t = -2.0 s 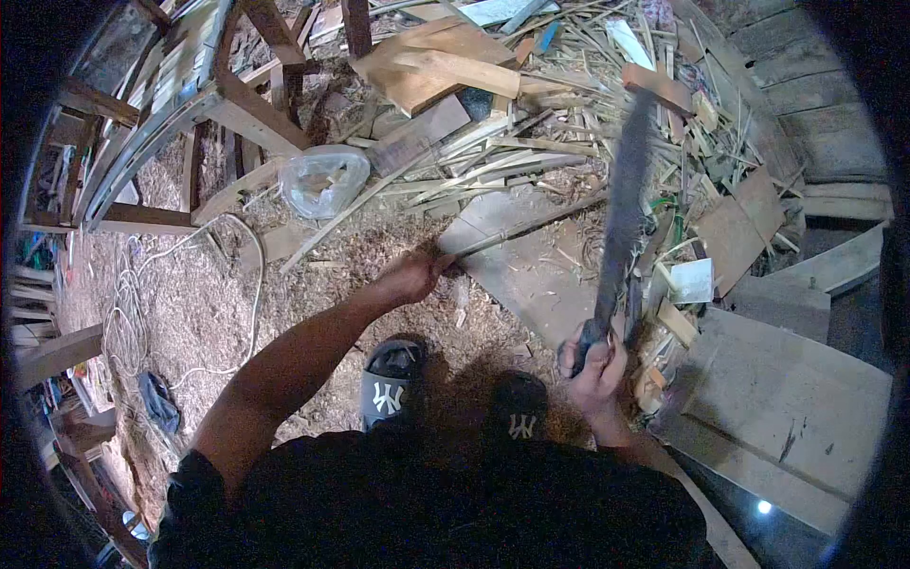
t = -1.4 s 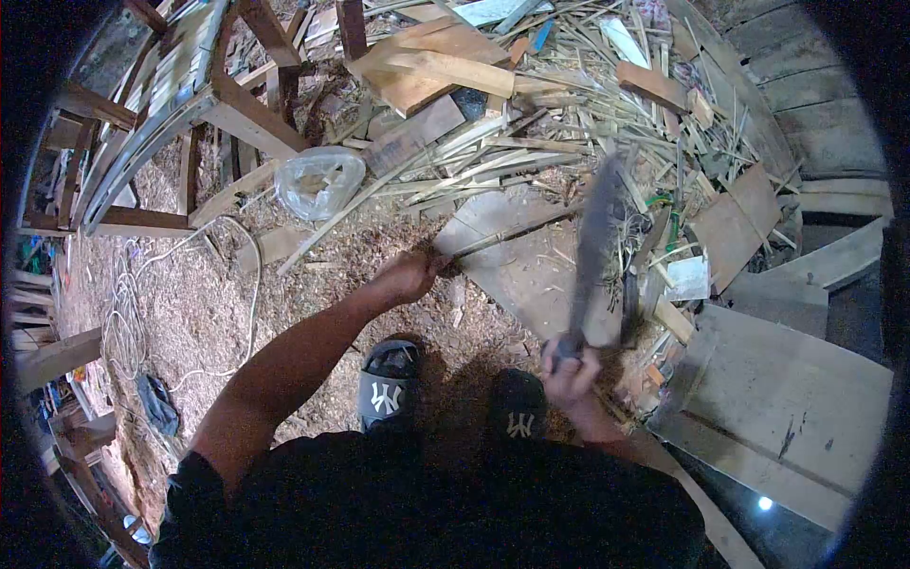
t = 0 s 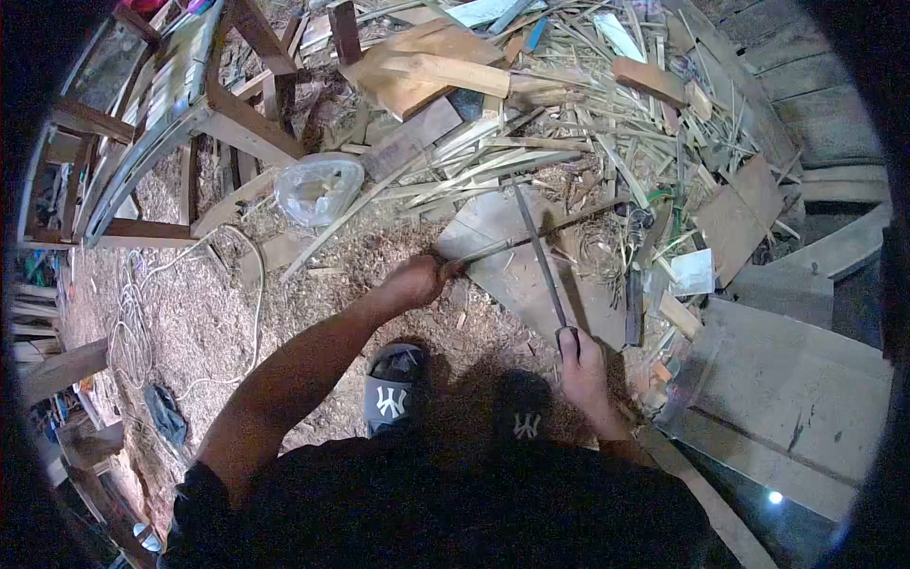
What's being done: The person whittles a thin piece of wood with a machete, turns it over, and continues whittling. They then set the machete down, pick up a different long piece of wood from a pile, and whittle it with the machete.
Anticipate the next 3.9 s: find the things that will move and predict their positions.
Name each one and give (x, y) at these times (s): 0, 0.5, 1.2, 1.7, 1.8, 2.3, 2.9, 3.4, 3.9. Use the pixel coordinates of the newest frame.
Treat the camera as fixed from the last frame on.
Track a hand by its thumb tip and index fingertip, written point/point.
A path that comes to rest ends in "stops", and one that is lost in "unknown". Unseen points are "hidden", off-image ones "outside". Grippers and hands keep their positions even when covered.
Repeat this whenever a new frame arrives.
machete with black handle: (547, 277) (545, 296) (561, 274) (549, 301) (575, 283) (534, 295) (554, 286) (538, 300) (529, 291)
thin bamboo strip: (505, 245) (494, 249) (503, 247) (479, 255) (480, 255) (476, 258) (477, 258) (475, 263) (478, 272)
left hand: (446, 267)/(443, 264) (454, 265)/(446, 262) (457, 263)/(444, 270) (453, 257)/(437, 265) (453, 265)/(435, 266) (451, 264)/(454, 256) (455, 267)/(450, 261) (438, 266)/(434, 270) (452, 279)/(432, 284)
right hand: (565, 326)/(562, 331) (570, 326)/(558, 359) (583, 321)/(573, 347) (570, 332)/(553, 363) (586, 329)/(570, 350) (553, 326)/(548, 362) (559, 341)/(556, 351) (552, 348)/(546, 368) (549, 349)/(547, 365)

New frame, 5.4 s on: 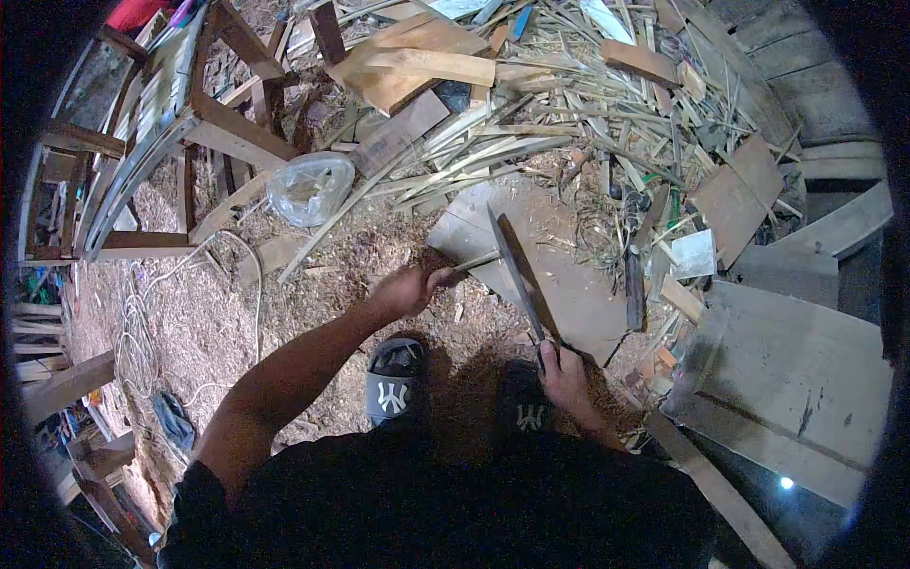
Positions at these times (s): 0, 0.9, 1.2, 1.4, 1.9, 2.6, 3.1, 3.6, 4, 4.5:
machete with black handle: (523, 294) (520, 299) (521, 300) (542, 287) (521, 306) (529, 302) (518, 304) (591, 254) (585, 262) (585, 262)
thin bamboo strip: (471, 265) (469, 264) (468, 264) (463, 265) (467, 264) (464, 264) (465, 264) (464, 253) (475, 238) (472, 225)
left hand: (450, 269)/(450, 274) (449, 271)/(434, 283) (446, 271)/(430, 284) (440, 271)/(424, 283) (450, 269)/(428, 284) (443, 270)/(420, 286) (445, 271)/(433, 280) (440, 257)/(437, 273) (438, 255)/(427, 271) (418, 245)/(421, 242)
right hand: (546, 341)/(547, 356) (547, 349)/(549, 354) (547, 350)/(551, 350) (562, 351)/(558, 355) (546, 360)/(556, 348) (547, 353)/(555, 363) (544, 346)/(550, 358) (599, 296)/(608, 283) (608, 281)/(603, 246) (524, 205)/(520, 206)

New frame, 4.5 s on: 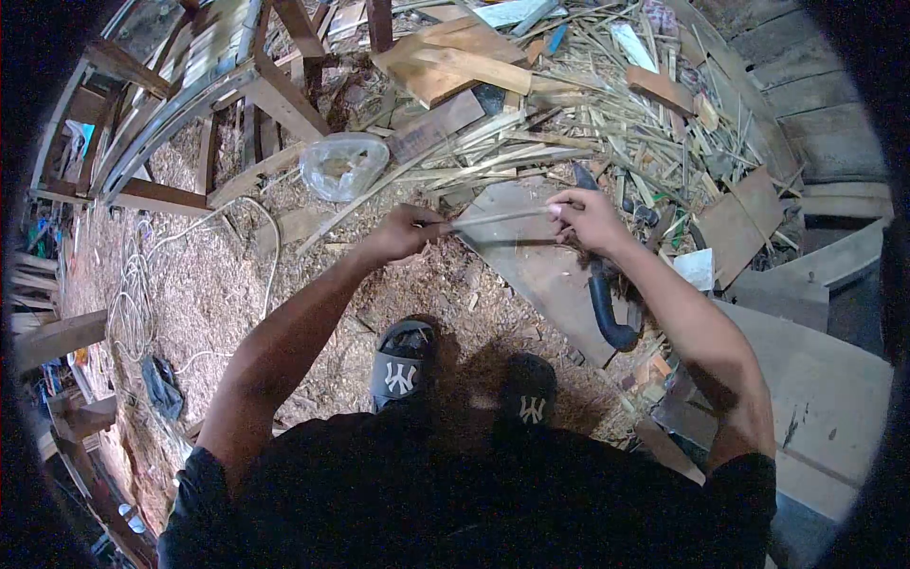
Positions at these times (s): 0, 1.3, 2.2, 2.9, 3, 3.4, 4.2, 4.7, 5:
thin bamboo strip: (500, 218) (485, 186) (480, 177) (483, 170) (483, 169) (484, 173) (451, 173) (415, 151) (409, 155)
left hand: (448, 229)/(449, 229) (432, 190)/(431, 194) (404, 175)/(415, 173) (398, 157)/(411, 156) (401, 159)/(411, 157) (407, 172)/(413, 174) (349, 212)/(348, 202) (345, 202)/(335, 205) (340, 204)/(336, 203)
right hand: (550, 204)/(545, 205) (538, 167)/(542, 161) (549, 165)/(546, 171) (569, 165)/(565, 163) (568, 166)/(564, 163) (563, 167)/(559, 167) (584, 160)/(586, 155) (603, 173)/(602, 171) (603, 206)/(600, 209)

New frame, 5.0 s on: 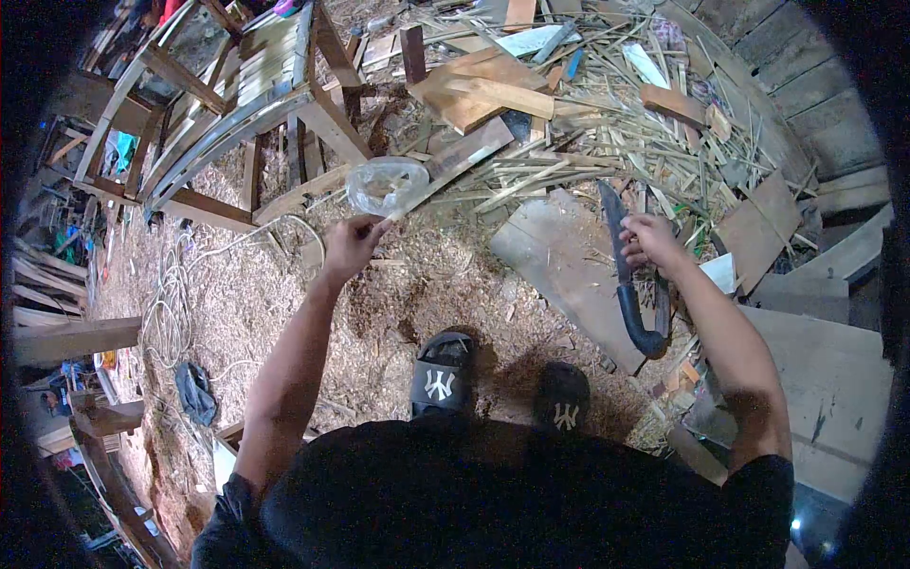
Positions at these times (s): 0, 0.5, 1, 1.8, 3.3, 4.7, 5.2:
thin bamboo strip: (448, 176) (536, 227) (542, 222) (522, 188) (531, 183) (545, 177) (521, 168)
left hand: (386, 220)/(382, 220) (481, 245)/(488, 236) (487, 246)/(493, 240) (445, 204)/(450, 212) (455, 198)/(460, 197) (455, 190)/(460, 190) (440, 176)/(445, 175)
right hand: (625, 217)/(623, 221) (623, 274)/(633, 274) (598, 207)/(602, 208) (604, 142)/(605, 147) (619, 147)/(617, 153) (641, 142)/(634, 153) (592, 145)/(583, 147)

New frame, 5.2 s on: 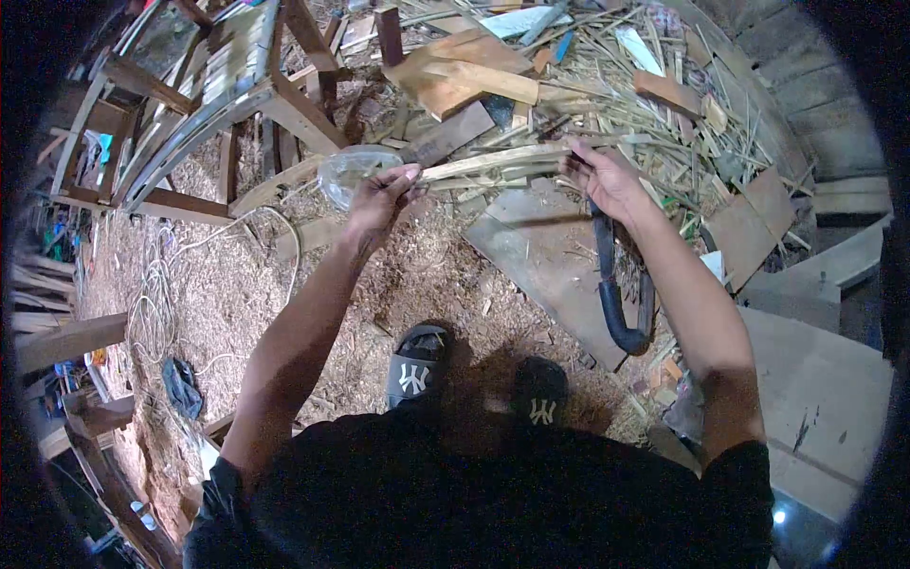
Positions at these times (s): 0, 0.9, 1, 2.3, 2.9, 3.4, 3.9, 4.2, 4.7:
thin bamboo strip: (498, 159) (262, 132) (246, 146) (112, 203) (110, 341) (118, 342) (118, 342) (119, 338) (116, 329)
left hand: (412, 168)/(417, 166) (187, 234)/(192, 220) (176, 249)/(181, 236) (98, 321)/(98, 309) (128, 436)/(126, 427) (131, 432)/(129, 423) (132, 431)/(128, 423) (131, 427)/(125, 421) (128, 422)/(120, 419)
right hand: (575, 137)/(566, 138) (300, 77)/(296, 83) (278, 92)/(275, 97) (121, 133)/(128, 136) (96, 287)/(98, 284) (106, 285)/(111, 278) (107, 292)/(109, 287) (112, 284)/(115, 278) (113, 267)/(113, 261)

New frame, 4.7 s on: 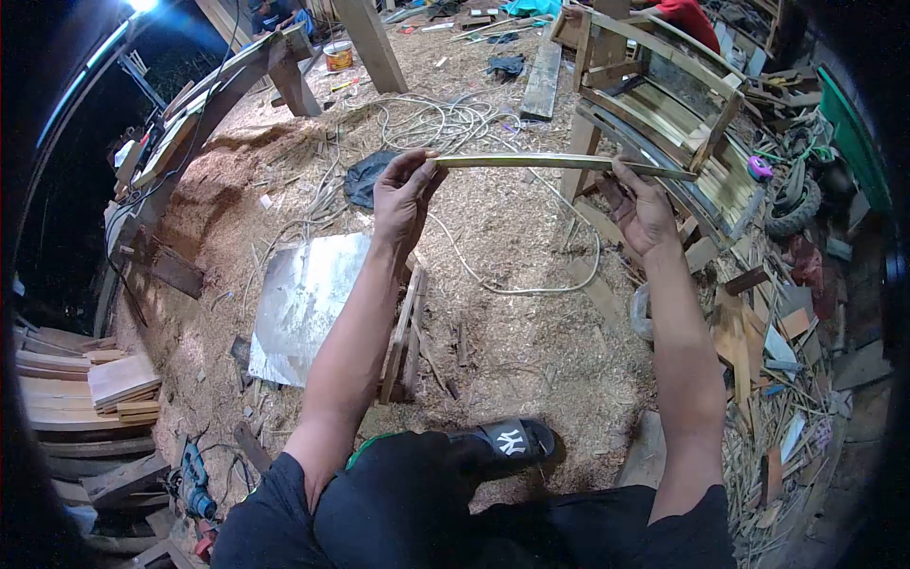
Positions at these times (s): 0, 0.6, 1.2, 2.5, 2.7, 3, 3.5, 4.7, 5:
machete with black handle: (680, 507) (680, 507) (680, 507) (680, 507) (680, 507) (680, 507) (680, 507) (681, 492) (658, 454)
thin bamboo strip: (557, 161) (646, 205) (736, 315) (743, 372) (741, 381) (714, 418) (658, 438) (639, 412) (640, 412)
left hand: (424, 161)/(421, 147) (530, 169)/(527, 154) (664, 239)/(663, 220) (689, 295)/(693, 287) (687, 306)/(692, 302) (666, 375)/(660, 372) (623, 408)/(606, 405) (596, 387)/(584, 385) (606, 389)/(598, 388)
right hand: (619, 160)/(618, 156) (694, 218)/(694, 214) (763, 336)/(765, 334) (768, 399)/(768, 395) (765, 403)/(764, 398) (728, 422)/(728, 420) (667, 438)/(666, 437) (651, 509)/(663, 510) (622, 491)/(640, 478)

